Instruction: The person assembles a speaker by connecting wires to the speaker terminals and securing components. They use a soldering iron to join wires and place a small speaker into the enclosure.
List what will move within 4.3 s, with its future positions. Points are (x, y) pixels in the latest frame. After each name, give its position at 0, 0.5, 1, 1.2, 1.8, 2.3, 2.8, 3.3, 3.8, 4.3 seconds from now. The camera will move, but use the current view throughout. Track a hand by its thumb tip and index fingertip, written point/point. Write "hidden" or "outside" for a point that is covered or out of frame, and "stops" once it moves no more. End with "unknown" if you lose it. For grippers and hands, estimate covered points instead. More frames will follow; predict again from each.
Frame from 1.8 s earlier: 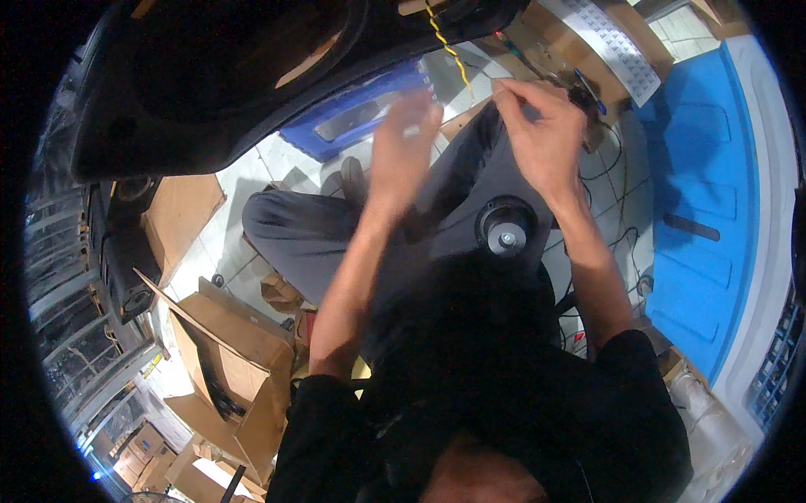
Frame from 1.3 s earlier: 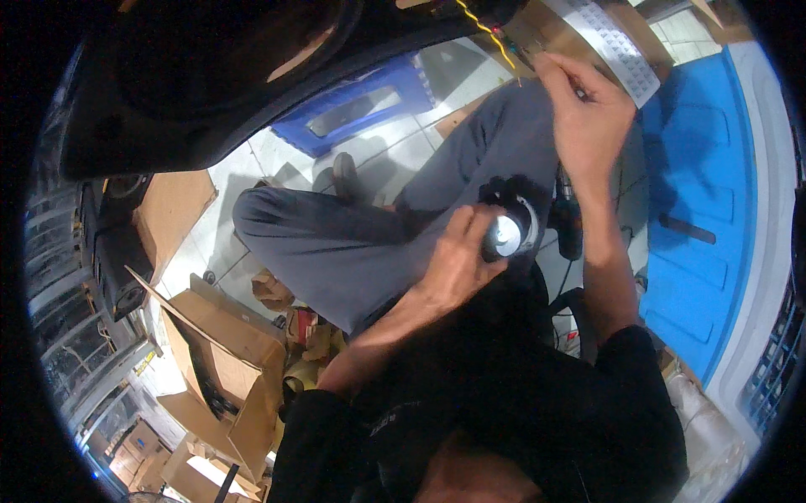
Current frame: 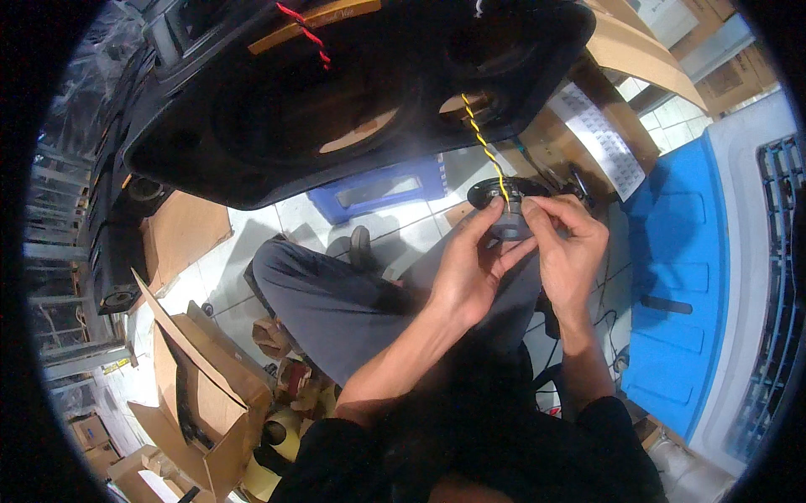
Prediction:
small round black speaker with silver magnet: (508, 206) (500, 203) (476, 200) (469, 201) (480, 196) (480, 199) (476, 202) (476, 202) (474, 205) (461, 210)
left hand: (492, 201)/(512, 205) (491, 200)/(499, 202) (497, 204)/(471, 201) (492, 199)/(468, 203) (487, 192)/(474, 199) (485, 197)/(475, 207) (471, 192)/(479, 211) (478, 199)/(474, 211) (486, 203)/(471, 215) (465, 195)/(453, 219)
right hand: (527, 207)/(529, 198) (532, 197)/(531, 192) (521, 185)/(514, 184) (509, 197)/(513, 184) (538, 218)/(533, 199) (523, 213)/(523, 198) (534, 197)/(534, 181) (506, 204)/(505, 196) (528, 230)/(511, 203) (516, 201)/(472, 183)

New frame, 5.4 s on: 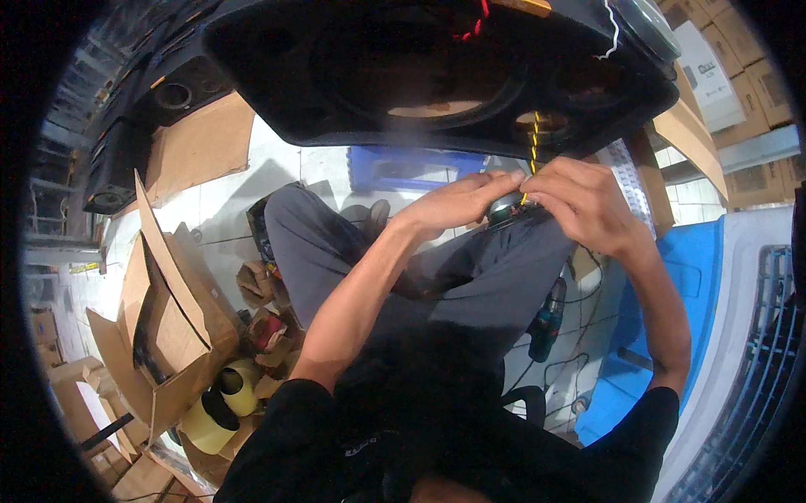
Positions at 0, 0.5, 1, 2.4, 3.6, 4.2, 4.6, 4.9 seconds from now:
small round black speaker with silver magnet: (506, 207) (515, 209) (523, 210) (527, 199) (532, 199) (535, 207) (536, 202) (534, 200)
left hand: (518, 174)/(511, 191) (536, 188)/(520, 194) (526, 193)/(520, 187) (535, 209)/(541, 184) (545, 210)/(547, 184) (545, 217)/(548, 195) (546, 213)/(549, 191) (553, 201)/(546, 185)
right hand: (536, 203)/(529, 190) (529, 226)/(538, 225) (553, 210)/(553, 212) (553, 215)/(558, 218) (560, 219)/(561, 224) (565, 225)/(568, 225) (566, 224)/(568, 220) (568, 218)/(572, 218)

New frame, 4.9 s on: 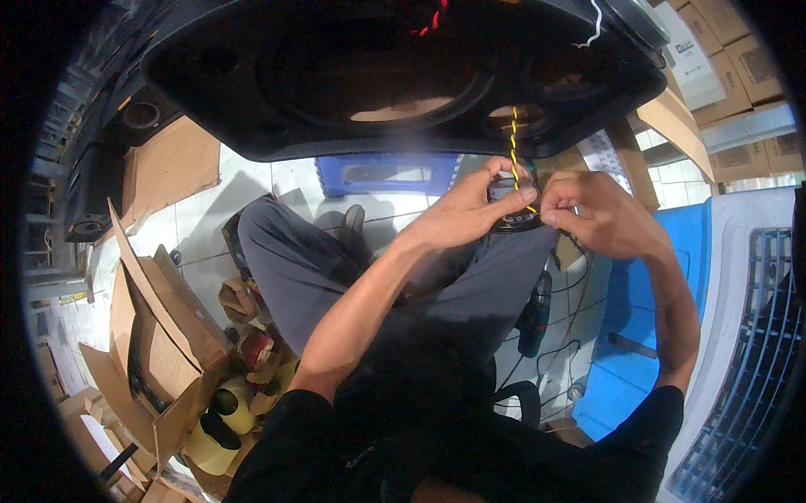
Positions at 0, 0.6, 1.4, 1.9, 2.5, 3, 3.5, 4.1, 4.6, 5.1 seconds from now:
small round black speaker with silver magnet: (513, 199) (513, 197) (516, 194) (520, 193) (526, 197) (527, 194) (527, 190) (523, 187) stops
yellow and black twisted wire: (514, 160) (518, 157) (524, 158) (532, 157) (535, 158) (537, 156) (536, 154) stops
left hand: (532, 200)/(524, 182) (533, 205)/(532, 177) (530, 207)/(531, 176) (530, 204)/(525, 177) (538, 201)/(531, 186) (539, 197)/(528, 179) (543, 195)/(526, 171) stops
right hand: (549, 217)/(554, 216) (545, 217)/(557, 222) (545, 207)/(552, 218) (546, 196)/(549, 202) (562, 226)/(552, 214) (578, 225)/(556, 207) (551, 201)/(554, 203) (565, 206)/(559, 201) (574, 197)/(567, 178) (546, 208)/(551, 206)

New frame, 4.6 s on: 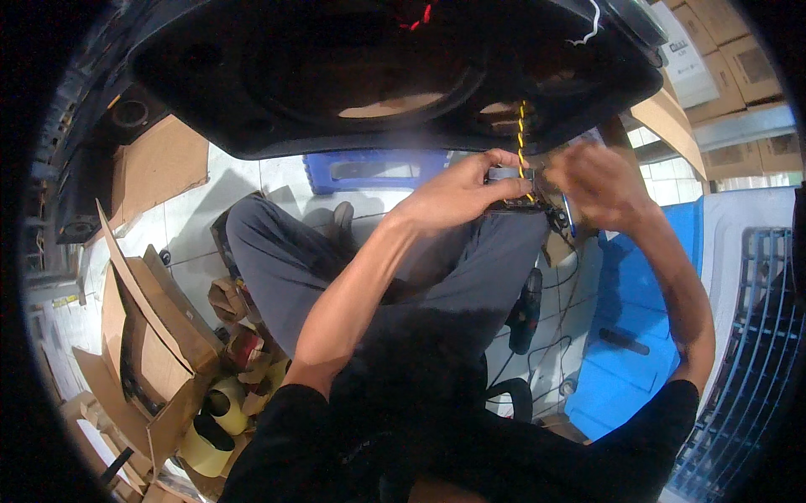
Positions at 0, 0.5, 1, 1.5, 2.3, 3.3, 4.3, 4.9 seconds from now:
small round black speaker with silver magnet: (509, 185) (508, 186) (501, 176) (490, 168) (472, 169) stops
yellow and black twisted wire: (520, 150) (523, 151) (519, 149) (513, 145) (497, 149) stops
left hand: (523, 186)/(522, 169) (526, 191)/(522, 166) (520, 203)/(516, 144) (496, 197)/(493, 131) (473, 195)/(471, 133) (469, 202)/(462, 144) (432, 210)/(430, 207) (453, 210)/(446, 201)
right hand: (565, 195)/(559, 177) (537, 206)/(543, 205) (529, 204)/(534, 199) (503, 199)/(505, 189) (490, 193)/(475, 192) (497, 204)/(482, 199) (509, 208)/(503, 205) (495, 203)/(488, 195)

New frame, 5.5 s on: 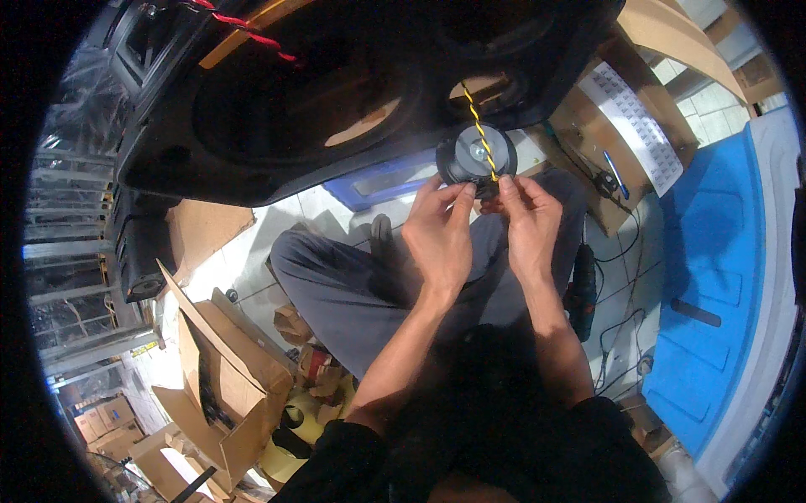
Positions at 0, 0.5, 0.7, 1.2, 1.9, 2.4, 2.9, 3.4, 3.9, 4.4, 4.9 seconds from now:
left hand: (467, 189)/(459, 185) (467, 187)/(466, 184) (466, 187)/(465, 183) (467, 184)/(469, 184) (465, 186)/(454, 171) (467, 185)/(466, 180) (466, 186)/(466, 180) (423, 223)/(425, 214) (416, 231)/(413, 222) (467, 181)/(469, 175) (468, 179)/(473, 176)
right hand: (502, 177)/(493, 179) (504, 175)/(493, 179) (505, 174)/(495, 177) (505, 173)/(495, 177) (514, 171)/(496, 182) (509, 170)/(494, 183) (509, 169)/(494, 181) (543, 208)/(525, 210) (530, 196)/(513, 196) (507, 170)/(495, 182) (508, 169)/(497, 181)

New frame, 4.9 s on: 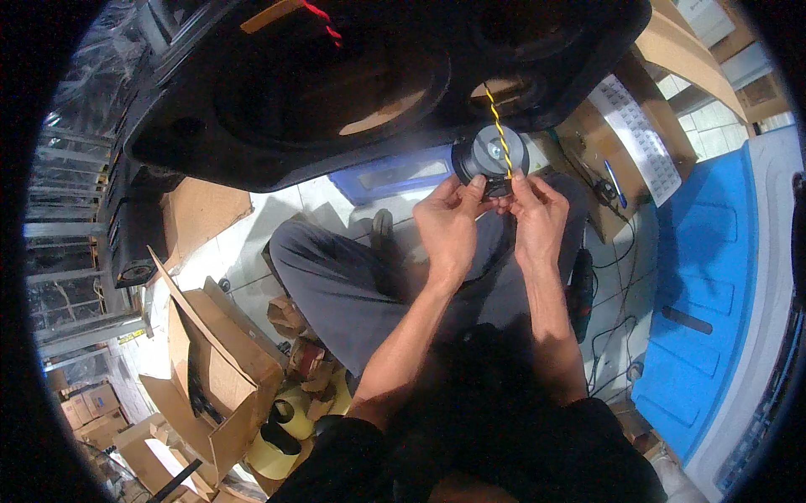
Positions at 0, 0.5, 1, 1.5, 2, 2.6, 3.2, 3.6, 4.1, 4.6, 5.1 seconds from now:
loose coil of silver solder wire: hidden hidden hidden hidden hidden hidden (410, 267) (420, 268) (431, 280) (435, 294) (457, 285)
left hand: (479, 178)/(482, 176) (473, 180)/(476, 176) (381, 256)/(385, 250) (328, 297)/(336, 294) (303, 305)/(303, 305) (294, 309)/(284, 318) (414, 276)/(414, 265) (426, 278)/(425, 267) (430, 291)/(429, 282) (455, 319)/(441, 287) (469, 314)/(460, 282)
right hand: (517, 170)/(505, 182) (522, 170)/(506, 182) (551, 204)/(545, 202) (518, 211)/(526, 211) (515, 223)/(520, 223) (502, 237)/(504, 234) (455, 275)/(448, 263) (447, 295)/(448, 283) (466, 276)/(469, 273) (494, 262)/(491, 261) (488, 271)/(486, 265)

